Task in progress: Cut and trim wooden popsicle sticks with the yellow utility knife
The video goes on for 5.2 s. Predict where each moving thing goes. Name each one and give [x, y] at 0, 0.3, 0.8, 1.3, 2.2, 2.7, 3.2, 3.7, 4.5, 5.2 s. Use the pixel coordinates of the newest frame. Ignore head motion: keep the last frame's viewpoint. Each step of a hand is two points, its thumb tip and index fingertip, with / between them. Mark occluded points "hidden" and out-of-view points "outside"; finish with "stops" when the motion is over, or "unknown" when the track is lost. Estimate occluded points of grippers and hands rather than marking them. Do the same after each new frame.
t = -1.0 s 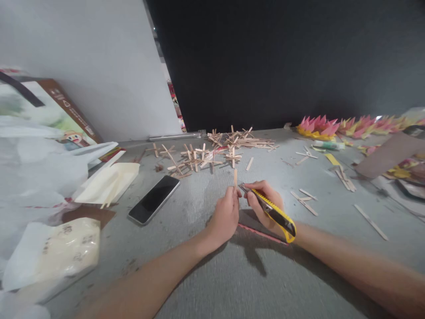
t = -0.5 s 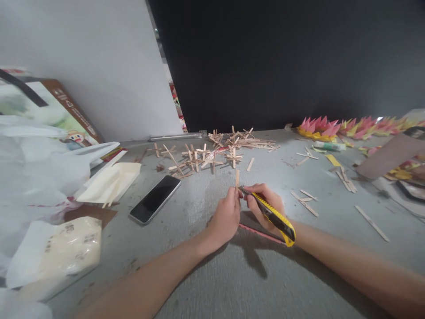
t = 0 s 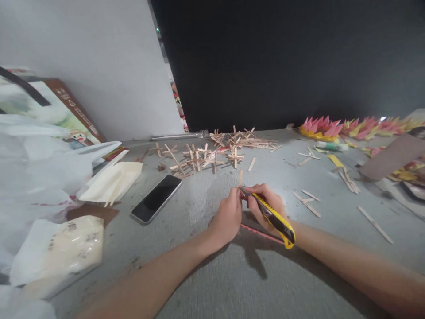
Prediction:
yellow and black utility knife: [271, 215] [270, 218] [270, 219] [270, 217] [275, 204] [278, 192] [276, 211] [273, 217] [276, 201] [280, 197]
left hand: [239, 195]/[243, 203] [240, 198]/[242, 203] [240, 195]/[242, 204] [241, 206]/[242, 205] [240, 200]/[242, 205] [238, 193]/[241, 201] [239, 196]/[243, 203] [240, 208]/[243, 205] [239, 202]/[242, 205] [243, 193]/[241, 208]
right hand: [250, 200]/[248, 195] [249, 201]/[248, 196] [249, 202]/[247, 196] [247, 199]/[246, 195] [252, 191]/[249, 194] [256, 182]/[251, 183] [251, 195]/[249, 192] [248, 198]/[248, 195] [252, 189]/[250, 192] [261, 177]/[256, 170]

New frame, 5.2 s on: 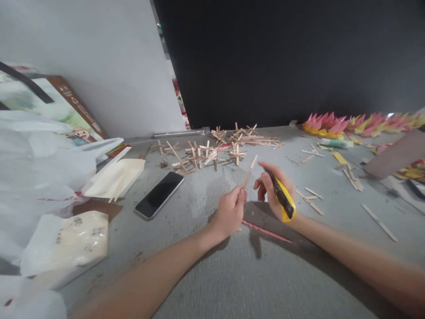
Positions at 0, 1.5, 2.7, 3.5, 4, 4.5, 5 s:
yellow and black utility knife: [282, 194] [278, 207] [266, 210] [273, 205] [272, 204] [274, 205] [273, 197]
wooden popsicle stick: [246, 183] [235, 181] [239, 182] [241, 182] [240, 180] [237, 179] [248, 190]
left hand: [245, 190]/[243, 205] [240, 187]/[239, 189] [242, 190]/[243, 201] [244, 187]/[247, 198] [242, 186]/[244, 197] [244, 182]/[245, 188] [250, 188]/[247, 197]
right hand: [263, 174]/[257, 167] [254, 194]/[253, 186] [249, 196]/[248, 194] [251, 189]/[252, 189] [250, 188]/[251, 187] [253, 191]/[253, 182] [252, 182]/[252, 181]

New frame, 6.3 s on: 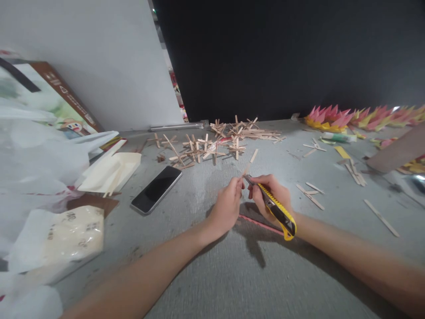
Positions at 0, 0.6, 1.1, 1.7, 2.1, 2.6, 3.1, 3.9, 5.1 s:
yellow and black utility knife: [274, 206] [271, 208] [272, 205] [273, 210] [271, 208] [276, 196] [280, 207] [276, 205] [277, 204]

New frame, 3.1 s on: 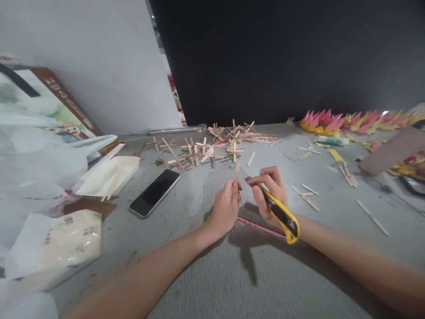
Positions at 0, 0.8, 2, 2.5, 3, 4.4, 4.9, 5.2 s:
yellow and black utility knife: [276, 209] [273, 207] [273, 206] [273, 208] [271, 211] [272, 200] [266, 210] [267, 210]
right hand: [254, 188]/[250, 184] [250, 193]/[251, 179] [252, 191]/[250, 186] [250, 193]/[250, 187] [249, 194]/[248, 191] [249, 185]/[249, 188] [246, 191]/[245, 189] [248, 191]/[246, 188]

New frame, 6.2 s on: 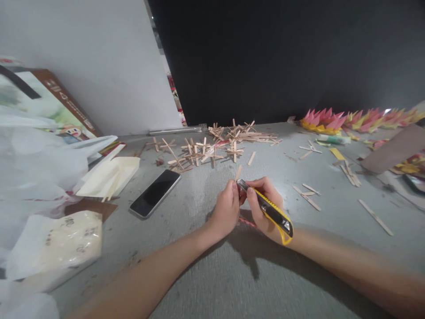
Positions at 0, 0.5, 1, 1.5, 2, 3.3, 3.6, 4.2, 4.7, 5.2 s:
yellow and black utility knife: [269, 211] [268, 215] [268, 214] [269, 213] [269, 209] [274, 198] [282, 189] [274, 167] [270, 168] [271, 169]
wooden popsicle stick: [238, 177] [237, 177] [236, 176] [237, 176] [237, 176] [236, 177] [242, 179] [242, 189] [246, 194] [251, 194]
left hand: [239, 183]/[239, 198] [238, 183]/[238, 197] [238, 182]/[238, 196] [238, 182]/[239, 197] [238, 182]/[239, 197] [237, 183]/[239, 198] [240, 181]/[244, 192] [241, 187]/[243, 188] [250, 210]/[256, 197] [249, 210]/[262, 203]
right hand: [249, 191]/[247, 189] [247, 193]/[247, 190] [247, 193]/[247, 190] [248, 192]/[247, 189] [248, 189]/[247, 189] [252, 183]/[249, 187] [261, 173]/[262, 172] [255, 172]/[258, 168] [255, 171]/[265, 171] [253, 173]/[262, 177]

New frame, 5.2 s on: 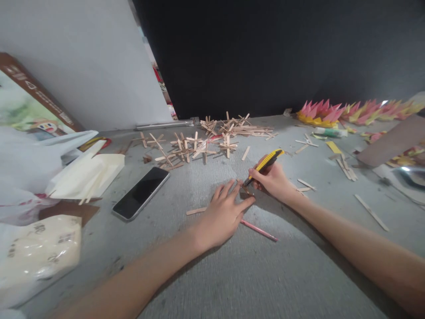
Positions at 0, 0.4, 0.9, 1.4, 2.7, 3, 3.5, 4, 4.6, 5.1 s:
yellow and black utility knife: [265, 166] [264, 166] [262, 164] [257, 162] [267, 165] [265, 167] [266, 166] [265, 166] [260, 164] [259, 164]
left hand: [242, 209]/[256, 201] [240, 209]/[255, 201] [240, 209]/[255, 200] [240, 209]/[255, 200] [252, 213]/[254, 203] [250, 212]/[254, 203] stops
right hand: [246, 170]/[256, 174] [246, 170]/[256, 175] [245, 171]/[253, 175] [243, 174]/[247, 177] [247, 176]/[255, 180] [245, 179]/[254, 183] [247, 177]/[256, 176] [247, 175]/[255, 176] [244, 175]/[249, 178] [246, 175]/[250, 168]

